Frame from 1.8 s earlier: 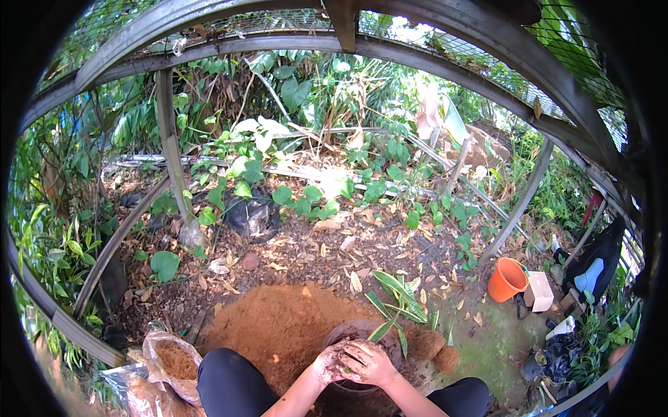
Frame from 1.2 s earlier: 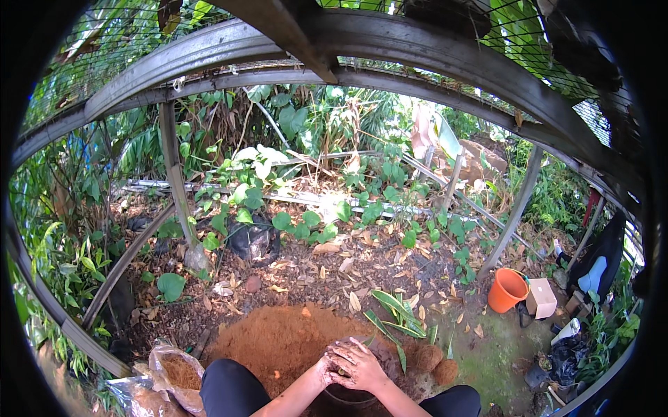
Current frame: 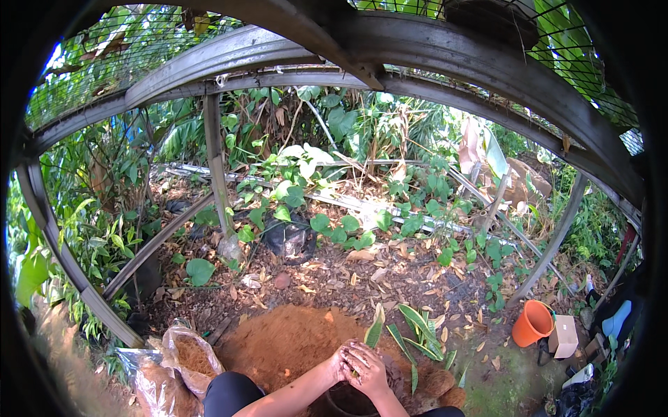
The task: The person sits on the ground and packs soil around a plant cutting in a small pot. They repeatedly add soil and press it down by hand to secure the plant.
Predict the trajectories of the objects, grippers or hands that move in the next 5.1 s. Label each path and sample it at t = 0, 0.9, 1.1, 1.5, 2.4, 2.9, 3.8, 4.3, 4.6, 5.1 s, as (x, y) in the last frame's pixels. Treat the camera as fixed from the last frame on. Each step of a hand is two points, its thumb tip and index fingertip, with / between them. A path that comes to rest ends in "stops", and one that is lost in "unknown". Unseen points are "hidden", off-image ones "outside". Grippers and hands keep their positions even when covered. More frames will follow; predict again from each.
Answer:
snake plant cutting with soil ball: (354, 363) (350, 369) (355, 367) (365, 370) (361, 367) (368, 382) (368, 377) stops
left hand: (359, 346)/(371, 350) (351, 349)/(367, 351) (357, 346)/(372, 349) (367, 352)/(377, 350) (360, 353)/(372, 349) (376, 366)/(383, 366) (368, 352)/(381, 357) (367, 350)/(377, 360) (363, 349)/(374, 352) (367, 353)/(376, 355)
right hand: (344, 365)/(345, 355) (348, 376)/(349, 360) (351, 379)/(355, 360) (378, 376)/(384, 356) (361, 386)/(375, 361) (355, 388)/(360, 374) (359, 371)/(364, 363) (359, 372)/(362, 370) (359, 368)/(365, 362) (355, 376)/(360, 369)

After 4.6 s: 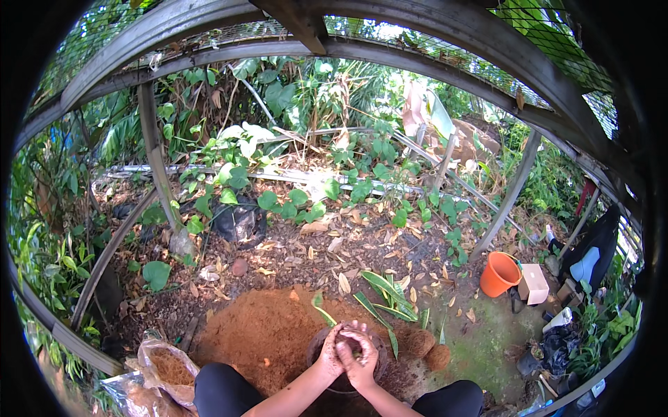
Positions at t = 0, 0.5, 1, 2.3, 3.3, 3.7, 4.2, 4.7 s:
right hand: (340, 344)/(345, 337) (338, 354)/(342, 346) (336, 350)/(340, 331) (362, 331)/(368, 326) (367, 327)/(368, 325) (340, 351)/(341, 343) (332, 351)/(338, 336) (357, 351)/(348, 327)

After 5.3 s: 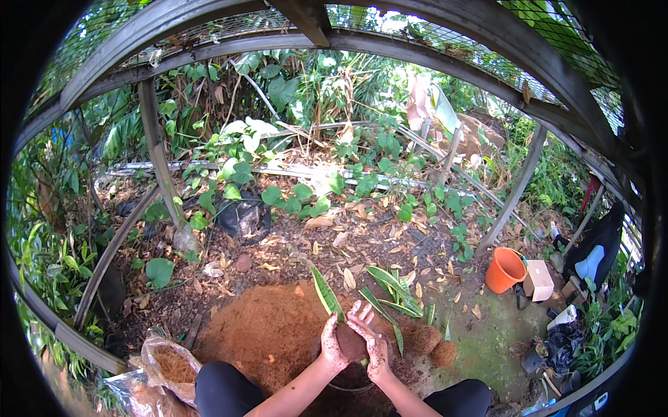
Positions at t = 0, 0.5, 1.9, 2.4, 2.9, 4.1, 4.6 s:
snake plant cutting with soil ball: (351, 341) (354, 343) (350, 338) (349, 338) (347, 338) (336, 336) (339, 339)
left hand: (331, 313)/(356, 303) (351, 326)/(362, 312) (353, 324)/(349, 303) (348, 321)/(344, 303) (346, 321)/(341, 304) (335, 320)/(334, 305) (338, 325)/(339, 311)
right hand: (379, 335)/(354, 321) (369, 336)/(361, 314) (358, 333)/(360, 324) (345, 347)/(347, 334) (341, 347)/(341, 338) (385, 323)/(382, 318) (356, 358)/(358, 355)

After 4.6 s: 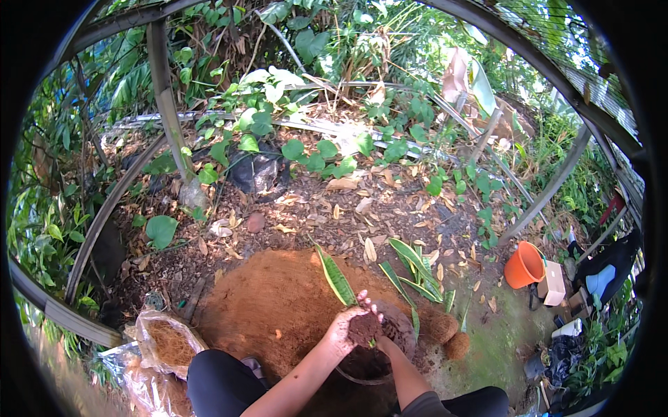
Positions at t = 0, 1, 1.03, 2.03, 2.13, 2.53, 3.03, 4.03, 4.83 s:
right hand: (368, 338)/(370, 335) (356, 335)/(362, 326) (357, 335)/(362, 326) (363, 339)/(365, 332) (363, 338)/(364, 331) (361, 344)/(363, 337) (361, 342)/(363, 336) (375, 337)/(377, 334) (359, 336)/(362, 323)

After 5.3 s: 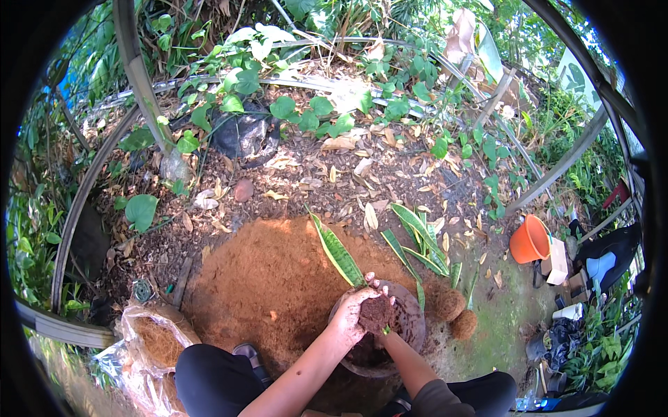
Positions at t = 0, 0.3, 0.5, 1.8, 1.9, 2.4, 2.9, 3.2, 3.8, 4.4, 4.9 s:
snake plant cutting with soil ball: (376, 314) (371, 313) (368, 308) (351, 307) (343, 316) (358, 319) (353, 310) (349, 307) (353, 317) (371, 329) (375, 334)
left hand: (376, 295)/(372, 279) (372, 293)/(368, 277) (368, 288)/(364, 272) (349, 291)/(346, 276) (342, 298)/(338, 284) (354, 301)/(354, 288) (348, 291)/(344, 286) (342, 291)/(344, 287) (341, 293)/(354, 290) (359, 303)/(375, 299) (366, 308)/(382, 311)
right hand: (362, 313)/(365, 302) (365, 331)/(366, 324) (373, 339)/(367, 339) (416, 300)/(400, 299) (416, 301)/(401, 301) (410, 314)/(402, 303) (403, 316)/(395, 299) (416, 301)/(398, 295) (357, 337)/(358, 318) (370, 333)/(372, 322) (368, 344)/(370, 332)

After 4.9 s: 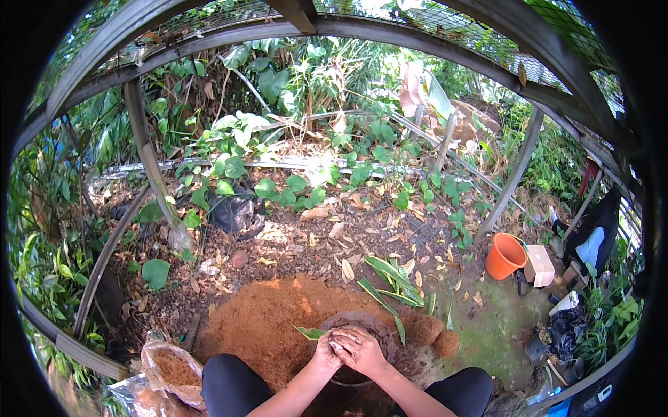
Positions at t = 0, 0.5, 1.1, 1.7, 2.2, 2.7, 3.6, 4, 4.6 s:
snake plant cutting with soil ball: (342, 345) (344, 336) (340, 349) (338, 342) (334, 331) (338, 338) (327, 332) (338, 340) (343, 342)
left hand: (335, 329)/(347, 328) (331, 322)/(342, 322) (329, 329)/(338, 331) (329, 323)/(342, 324) (320, 314)/(336, 313) (329, 318)/(342, 318) (311, 313)/(328, 315) (322, 320)/(341, 318) (324, 320)/(345, 320)
right hand: (336, 350)/(335, 340) (345, 332)/(349, 327) (325, 358)/(329, 341) (327, 351)/(333, 333) (351, 327)/(346, 315) (347, 339)/(342, 328) (334, 348)/(339, 321) (337, 338)/(331, 328) (334, 340)/(330, 332)

